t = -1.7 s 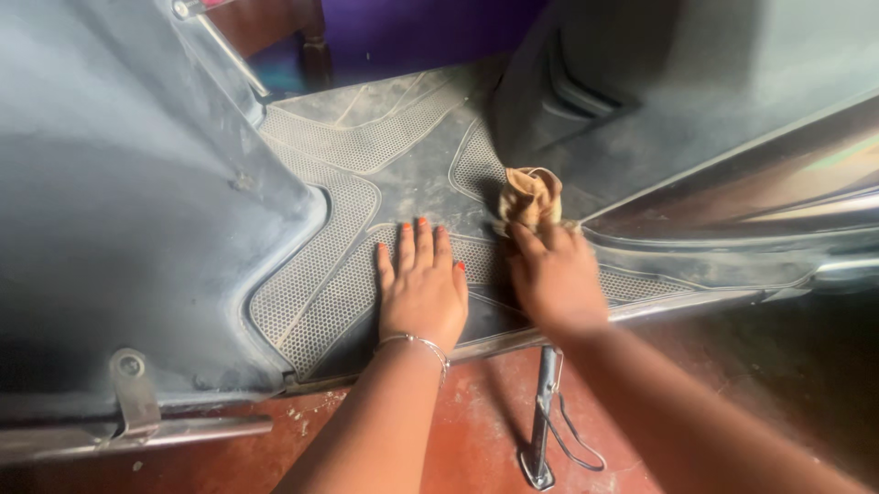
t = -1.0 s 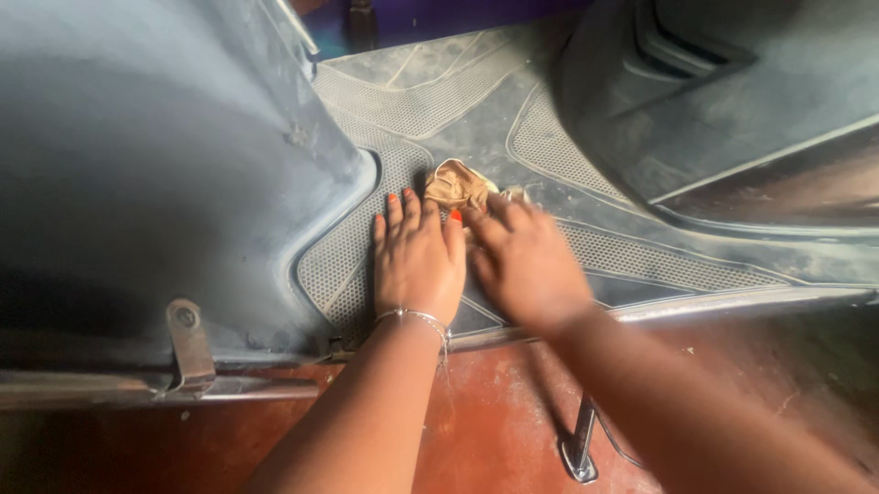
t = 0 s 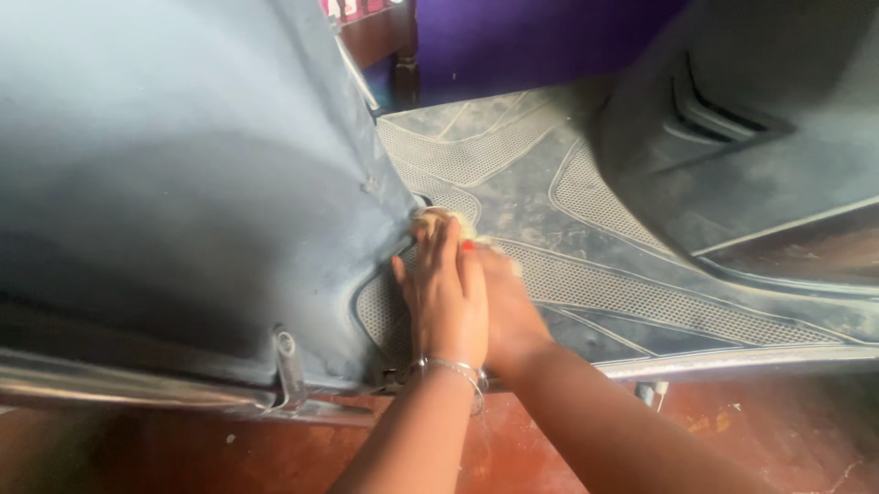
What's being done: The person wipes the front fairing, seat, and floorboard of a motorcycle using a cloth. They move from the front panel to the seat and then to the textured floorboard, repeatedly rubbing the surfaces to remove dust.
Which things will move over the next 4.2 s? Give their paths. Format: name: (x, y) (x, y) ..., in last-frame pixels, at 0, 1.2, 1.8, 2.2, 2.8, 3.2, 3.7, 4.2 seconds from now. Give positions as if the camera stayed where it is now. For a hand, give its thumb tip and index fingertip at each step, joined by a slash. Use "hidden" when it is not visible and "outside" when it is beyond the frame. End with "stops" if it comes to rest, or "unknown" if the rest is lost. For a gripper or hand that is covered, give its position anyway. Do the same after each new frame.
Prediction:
crumpled beige cloth: (450, 228) (619, 246) (744, 298) (793, 318) outside (779, 343) (614, 218) (458, 206)
left hand: (468, 251)/(449, 219) (521, 294)/(488, 245) (672, 318)/(635, 258) (699, 333)/(627, 258) (713, 344)/(618, 269) (709, 339)/(643, 265) (602, 246)/(618, 209) (470, 234)/(464, 233)
right hand: (443, 295)/(444, 261) (633, 308)/(624, 262) (786, 365)/(758, 304) (774, 401)/(788, 321) (858, 348)/(859, 338) (766, 377)/(802, 344) (651, 259)/(674, 218) (632, 294)/(648, 248)

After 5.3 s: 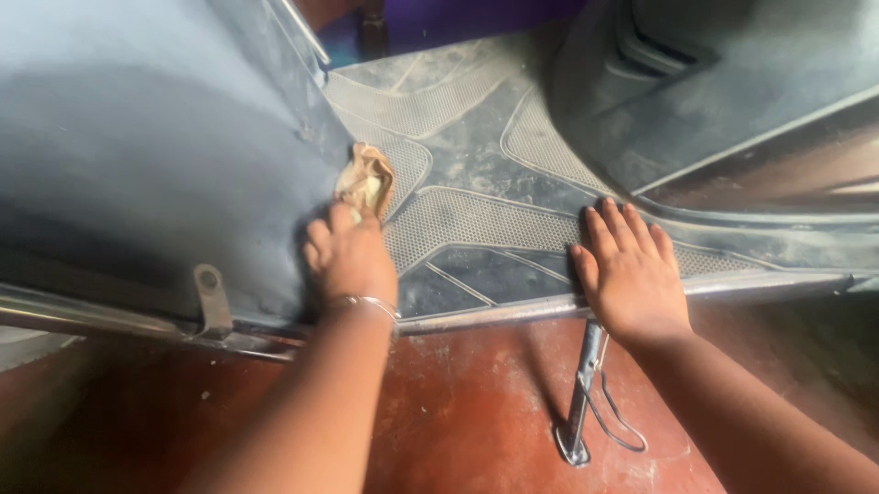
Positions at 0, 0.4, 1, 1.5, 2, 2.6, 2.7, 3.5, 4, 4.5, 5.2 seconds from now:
crumpled beige cloth: (364, 182) (445, 185) (512, 186) (503, 169) (395, 203) (520, 165) (526, 165) (544, 196) (548, 198) (498, 165) (533, 161)
left hand: (369, 233)/(370, 218) (440, 237)/(443, 192) (437, 209)/(457, 167) (413, 212)/(391, 187) (365, 203)/(349, 176) (437, 223)/(417, 190) (442, 223)/(419, 188) (478, 197)/(453, 167) (485, 197)/(458, 167) (482, 177)/(451, 159) (485, 181)/(454, 154)
right hand: (577, 252)/(594, 207) (578, 251)/(595, 206) (455, 242)/(457, 194) (474, 201)/(493, 169) (360, 287)/(348, 244) (509, 198)/(520, 176) (516, 201)/(528, 174) (537, 236)/(551, 199) (539, 232)/(548, 203) (483, 209)/(482, 186) (526, 189)/(534, 159)

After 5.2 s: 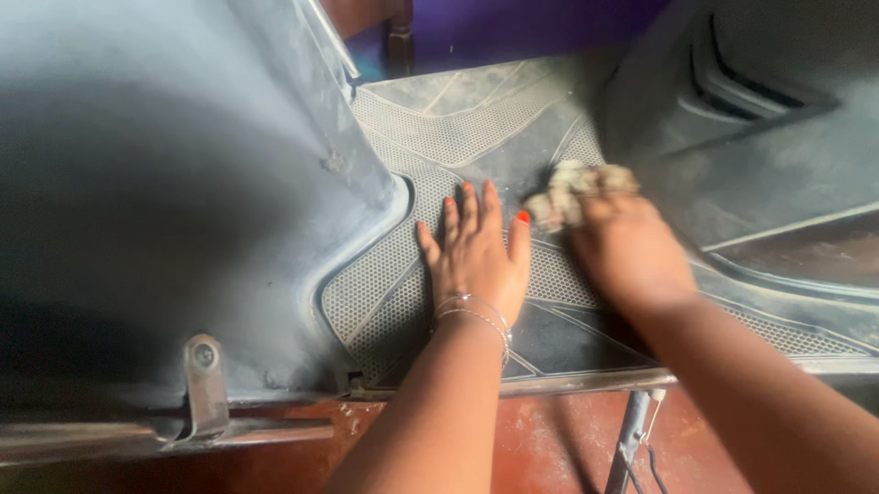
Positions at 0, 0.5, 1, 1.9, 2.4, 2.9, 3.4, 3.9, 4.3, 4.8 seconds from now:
crumpled beige cloth: (577, 193) (612, 232) (615, 225) (415, 228) (601, 253) (613, 258) (558, 269) (629, 283) (564, 273) (706, 297)
left hand: (519, 215)/(482, 177) (536, 244)/(504, 196) (685, 266)/(636, 222) (421, 271)/(414, 233) (601, 296)/(606, 276) (627, 311)/(609, 242) (580, 308)/(489, 225) (566, 333)/(499, 244) (522, 299)/(503, 242) (519, 300)/(505, 242)
right hand: (567, 226)/(577, 191) (602, 274)/(612, 240) (618, 292)/(643, 212) (680, 300)/(668, 263) (678, 303)/(670, 269) (631, 363)/(624, 230) (565, 320)/(586, 252) (660, 326)/(659, 276) (555, 344)/(569, 295) (705, 345)/(725, 294)

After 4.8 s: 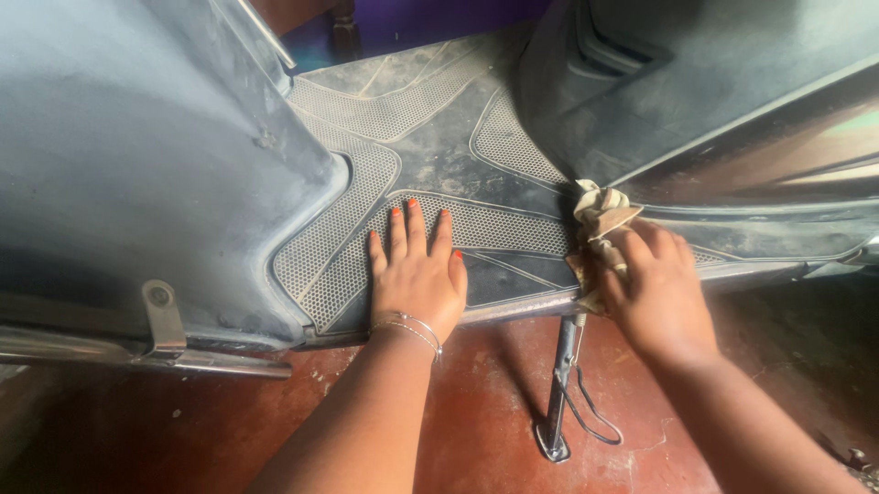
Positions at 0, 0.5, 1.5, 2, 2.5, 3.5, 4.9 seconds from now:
crumpled beige cloth: (600, 233) (496, 250) (517, 243) (534, 224) (471, 261) (366, 219) (354, 212)
left hand: (456, 255)/(442, 208) (456, 258)/(442, 211) (456, 256)/(441, 209) (461, 244)/(434, 197) (486, 280)/(471, 216) (421, 256)/(384, 219) (385, 234)/(371, 211)
right hand: (603, 272)/(615, 229) (499, 301)/(509, 266) (518, 292)/(532, 250) (516, 270)/(547, 226) (480, 318)/(498, 215) (477, 330)/(497, 212) (478, 321)/(500, 212)

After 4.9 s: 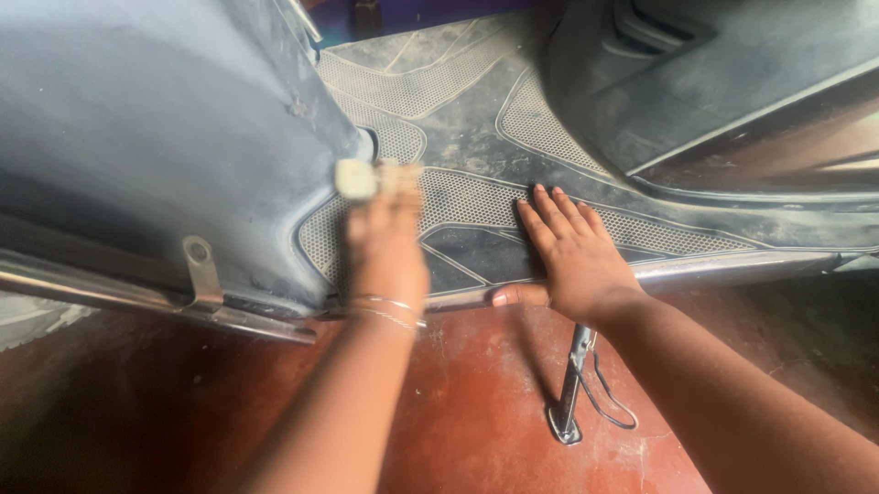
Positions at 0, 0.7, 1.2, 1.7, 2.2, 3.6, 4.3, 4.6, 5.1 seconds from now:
crumpled beige cloth: (375, 187) (508, 203) (509, 199) (526, 191) (596, 188) (745, 239) (711, 273) (596, 292) (627, 294)
left hand: (406, 210)/(392, 187) (525, 248)/(486, 168) (493, 240)/(468, 170) (491, 233)/(487, 211) (499, 232)/(485, 188) (564, 259)/(529, 204) (585, 276)/(559, 221) (539, 271)/(521, 232) (558, 290)/(522, 231)
right hand: (496, 302)/(522, 194) (509, 290)/(536, 183) (526, 253)/(524, 217) (517, 225)/(530, 205) (597, 231)/(594, 196) (677, 295)/(744, 236) (686, 282)/(706, 249) (563, 302)/(593, 276) (608, 306)/(640, 299)

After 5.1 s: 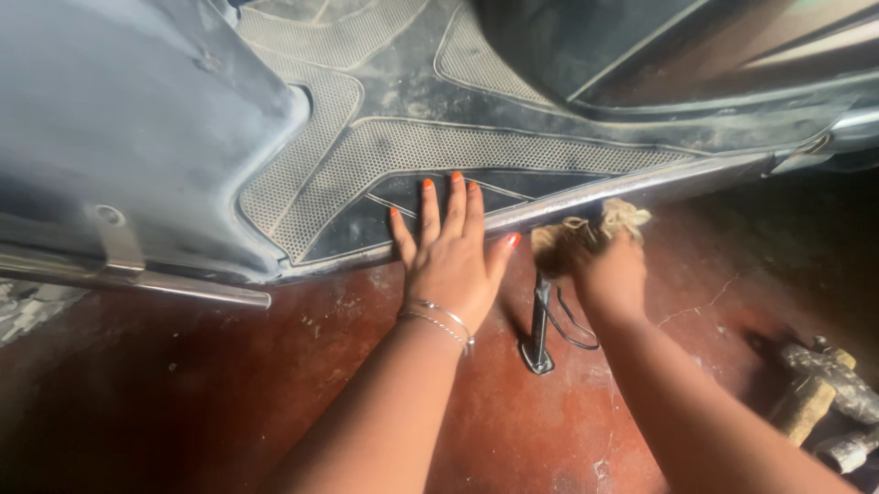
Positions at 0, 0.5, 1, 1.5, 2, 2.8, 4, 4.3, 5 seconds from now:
crumpled beige cloth: (591, 233) (557, 272) (592, 304) (571, 321) (541, 158) (437, 173) (569, 135) (489, 163) (637, 56)
left hand: (510, 235)/(469, 181) (513, 249)/(474, 182) (507, 251)/(472, 182) (498, 254)/(476, 184) (398, 224)/(385, 194) (338, 198)/(304, 185) (441, 214)/(411, 167) (438, 212)/(406, 166) (499, 237)/(448, 185)
right hand: (572, 248)/(604, 237) (552, 294)/(568, 297) (560, 302)/(572, 289) (568, 341)/(587, 336) (504, 194)/(516, 146) (398, 215)/(414, 162) (542, 188)/(532, 151) (471, 225)/(456, 184) (694, 115)/(625, 91)

